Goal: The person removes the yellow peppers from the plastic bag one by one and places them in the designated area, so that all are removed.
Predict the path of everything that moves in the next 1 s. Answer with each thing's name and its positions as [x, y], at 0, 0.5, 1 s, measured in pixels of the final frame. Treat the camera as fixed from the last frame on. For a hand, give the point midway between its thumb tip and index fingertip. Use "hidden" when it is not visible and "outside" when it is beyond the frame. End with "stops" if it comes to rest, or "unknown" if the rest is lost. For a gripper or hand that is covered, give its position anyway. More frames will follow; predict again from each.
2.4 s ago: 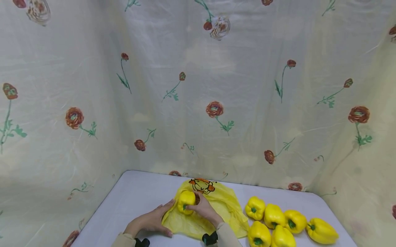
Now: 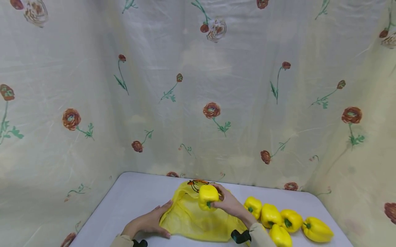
yellow bell pepper: [209, 197] [218, 197] [235, 199]
right hand: [213, 188] [221, 188] [237, 191]

